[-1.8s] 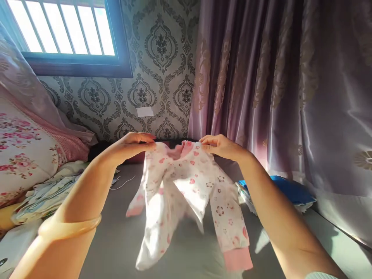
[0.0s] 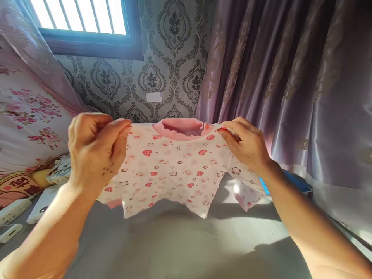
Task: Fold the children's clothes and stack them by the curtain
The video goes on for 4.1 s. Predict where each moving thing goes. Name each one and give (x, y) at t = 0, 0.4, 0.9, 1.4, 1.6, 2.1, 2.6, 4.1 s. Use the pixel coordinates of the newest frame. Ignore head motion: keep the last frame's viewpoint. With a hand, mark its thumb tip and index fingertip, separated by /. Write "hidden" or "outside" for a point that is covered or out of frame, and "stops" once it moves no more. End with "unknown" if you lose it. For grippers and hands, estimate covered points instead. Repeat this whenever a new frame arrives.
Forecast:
pink and white patterned child's shirt: (173, 167) (174, 201) (175, 202) (175, 197) (174, 193) (175, 193) (175, 193) hidden
left hand: (126, 132)/(131, 121) (152, 152)/(153, 151) (159, 165)/(160, 165) (161, 163)/(162, 164) (161, 160)/(162, 161) (168, 162)/(170, 163) (176, 168)/(175, 163) (195, 172)/(198, 170)
right hand: (222, 130)/(216, 128) (200, 149)/(199, 152) (195, 163)/(194, 167) (192, 162)/(192, 164) (192, 160)/(192, 162) (190, 160)/(189, 160) (187, 160)/(185, 160) unknown

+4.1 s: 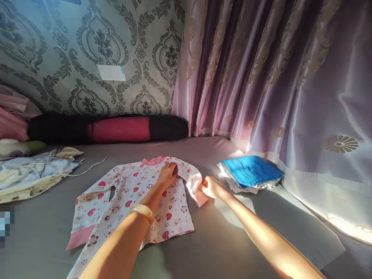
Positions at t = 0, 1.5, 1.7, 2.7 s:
left hand: (175, 171)/(178, 167) (181, 172)/(184, 167) (182, 173)/(184, 169) (183, 176)/(189, 173)

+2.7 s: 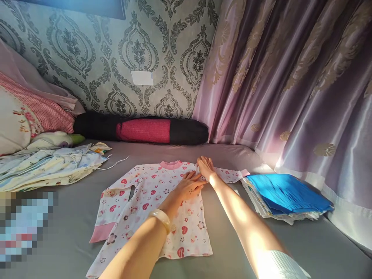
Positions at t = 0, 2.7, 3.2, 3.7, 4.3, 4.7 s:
left hand: (201, 186)/(207, 183) (96, 165)/(90, 163) (88, 163)/(82, 156) unknown
right hand: (201, 164)/(197, 163) (136, 178)/(139, 170) (135, 178)/(138, 169) (132, 178)/(138, 168) (131, 178)/(137, 168) (158, 174)/(155, 170)

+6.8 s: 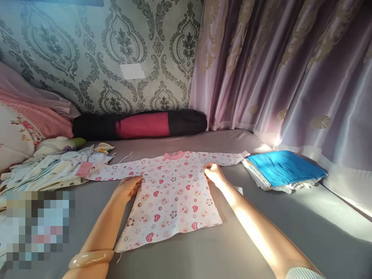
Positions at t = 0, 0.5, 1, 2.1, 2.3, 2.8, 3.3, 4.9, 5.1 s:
right hand: (203, 168)/(204, 168) (207, 172)/(202, 168) (187, 198)/(184, 185) (228, 165)/(226, 165) (233, 165)/(232, 163) (231, 157)/(232, 153) (224, 143)/(224, 138) (179, 159)/(178, 152) (170, 164)/(167, 153)

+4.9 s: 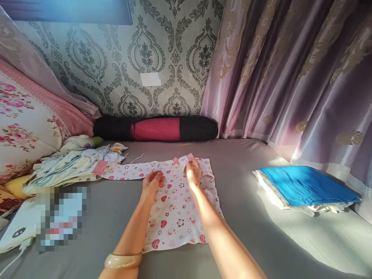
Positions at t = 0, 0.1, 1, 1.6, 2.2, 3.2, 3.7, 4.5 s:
left hand: (161, 172)/(161, 172) (160, 172)/(160, 172) (168, 175)/(168, 171) (172, 181)/(167, 172) (170, 181)/(169, 174) (151, 171)/(151, 169) (137, 172)/(138, 170) (114, 176)/(111, 174)
right hand: (188, 165)/(188, 158) (179, 169)/(176, 158) (199, 165)/(199, 159) (197, 168)/(203, 161) (191, 165)/(194, 158) (180, 165)/(185, 159) (166, 169)/(168, 160) (157, 173)/(161, 164)

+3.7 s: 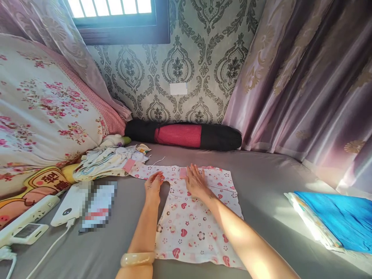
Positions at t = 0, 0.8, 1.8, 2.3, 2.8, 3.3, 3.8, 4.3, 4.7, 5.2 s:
left hand: (160, 175)/(161, 173) (140, 176)/(138, 174) (134, 170)/(134, 171) (129, 162)/(134, 159) (166, 156)/(166, 151) (204, 181)/(201, 168) (207, 194)/(210, 186) (200, 181)/(203, 177) (183, 179)/(183, 172) (189, 181)/(184, 173)
right hand: (187, 176)/(189, 167) (178, 179)/(181, 170) (177, 176)/(178, 169) (168, 177)/(176, 169) (199, 165)/(195, 165) (214, 172)/(207, 172) (202, 177)/(203, 170) (216, 173)/(214, 172) (222, 171)/(219, 172) (227, 178)/(229, 171)

